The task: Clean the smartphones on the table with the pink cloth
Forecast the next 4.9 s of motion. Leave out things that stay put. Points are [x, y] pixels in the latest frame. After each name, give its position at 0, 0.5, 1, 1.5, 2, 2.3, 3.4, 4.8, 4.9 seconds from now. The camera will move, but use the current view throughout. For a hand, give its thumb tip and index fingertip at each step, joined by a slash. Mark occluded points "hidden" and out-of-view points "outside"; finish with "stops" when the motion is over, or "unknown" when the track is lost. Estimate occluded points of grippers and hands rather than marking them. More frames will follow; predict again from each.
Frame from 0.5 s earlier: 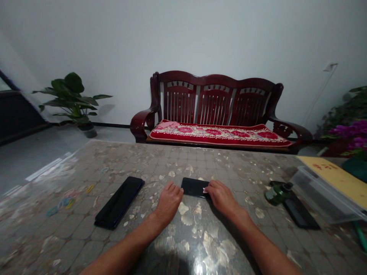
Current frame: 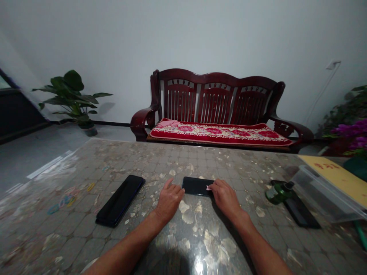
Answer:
small pink cloth: [209, 188] [209, 188] [207, 188] [207, 189] [209, 187] [208, 187] [209, 177] [194, 181] [197, 183]
left hand: [182, 191]/[183, 195] [181, 195]/[187, 194] [184, 201]/[190, 196] [188, 199]/[191, 195] [188, 197]/[191, 194] [186, 197]/[190, 193] stops
right hand: [213, 188]/[208, 190] [213, 188]/[208, 190] [212, 188]/[206, 189] [213, 188]/[207, 189] [215, 186]/[208, 188] [214, 186]/[207, 187] [214, 179]/[208, 178] [199, 181]/[194, 182] [202, 183]/[196, 185]

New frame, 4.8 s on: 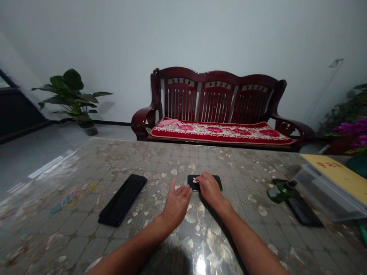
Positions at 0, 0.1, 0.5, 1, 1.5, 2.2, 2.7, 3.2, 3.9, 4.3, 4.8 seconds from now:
small pink cloth: [196, 180] [198, 182] [207, 183] [210, 186] [214, 187] [217, 185] [215, 185] [215, 182] [211, 177] stops
right hand: [201, 180]/[195, 181] [204, 182]/[197, 184] [214, 183]/[207, 184] [217, 185]/[210, 186] [220, 187]/[212, 189] [221, 185]/[214, 187] [219, 185]/[213, 186] [218, 183]/[212, 184] [215, 178]/[209, 179] stops

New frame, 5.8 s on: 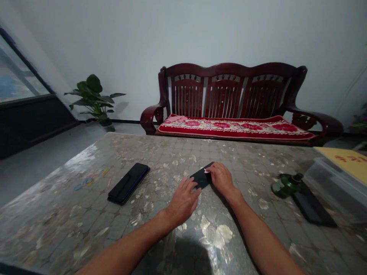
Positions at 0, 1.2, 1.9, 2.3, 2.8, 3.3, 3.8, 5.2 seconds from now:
small pink cloth: [207, 171] [201, 177] [209, 171] [209, 171] [209, 171] [209, 170] [211, 168] [206, 168]
left hand: [195, 197]/[202, 191] [200, 208]/[207, 197] [204, 211]/[209, 198] [206, 213]/[210, 199] [203, 209]/[209, 199] [201, 209]/[210, 199] [202, 209]/[210, 199] [209, 212]/[212, 194]
right hand: [212, 171]/[205, 172] [207, 176]/[200, 178] [213, 172]/[207, 173] [214, 172]/[207, 173] [214, 171]/[208, 172] [214, 170]/[208, 171] [216, 169]/[210, 169] [211, 168]/[205, 169]

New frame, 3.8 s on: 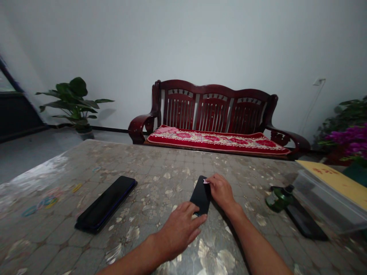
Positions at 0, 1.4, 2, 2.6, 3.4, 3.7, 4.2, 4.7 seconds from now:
small pink cloth: [206, 182] [201, 182] [200, 179] [194, 181] [193, 186] [196, 184] [195, 188] [195, 192]
left hand: [198, 231]/[207, 218] [207, 235]/[209, 212] [206, 234]/[209, 214] [206, 235]/[209, 215] [202, 227]/[208, 215] [202, 227]/[207, 215] [201, 225]/[208, 215] [200, 224]/[207, 215]
right hand: [211, 183]/[205, 183] [206, 181]/[199, 183] [205, 180]/[199, 181] [200, 179]/[193, 181] [199, 185]/[192, 188] [200, 183]/[194, 186] [200, 187]/[194, 190] [200, 190]/[194, 194]

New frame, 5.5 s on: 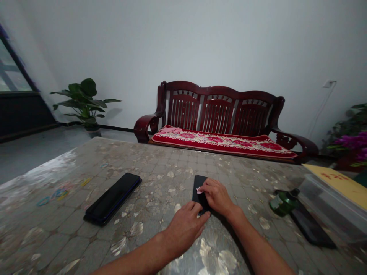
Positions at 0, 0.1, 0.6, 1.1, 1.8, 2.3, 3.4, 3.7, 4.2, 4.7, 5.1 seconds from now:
black smartphone: [201, 195] [201, 194] [202, 195] [200, 196] [194, 197] [191, 198] [193, 191] stops
small pink cloth: [199, 190] [198, 196] [200, 194] [200, 196] [208, 194] [203, 194] [202, 192] [205, 188] [208, 185] stops
left hand: [203, 226]/[210, 214] [203, 226]/[209, 215] [195, 192]/[202, 188] [197, 186]/[209, 185] [182, 194]/[187, 186] [183, 206]/[186, 187] [188, 201]/[190, 184] [190, 200]/[191, 184] [191, 203]/[195, 189] stops
right hand: [205, 191]/[198, 193] [206, 195]/[198, 199] [208, 195]/[199, 196] [207, 196]/[199, 199] [216, 194]/[206, 196] [208, 197]/[201, 198] [210, 193]/[203, 193] [212, 191]/[204, 191] [214, 189]/[207, 188] stops

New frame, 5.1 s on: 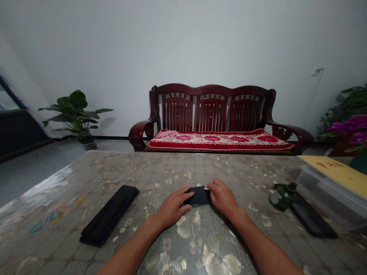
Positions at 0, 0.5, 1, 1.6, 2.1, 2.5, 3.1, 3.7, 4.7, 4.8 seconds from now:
small pink cloth: [207, 187] [207, 188] [211, 186] [208, 187] [205, 187] [208, 185] [208, 185] [201, 191] [201, 197] [202, 196]
right hand: [214, 190]/[206, 190] [213, 191]/[206, 190] [217, 189]/[210, 189] [213, 189]/[206, 189] [209, 189]/[204, 190] [211, 187]/[206, 188] [214, 188]/[207, 188] [207, 191]/[201, 192] [208, 197]/[201, 198] [209, 197]/[201, 198]

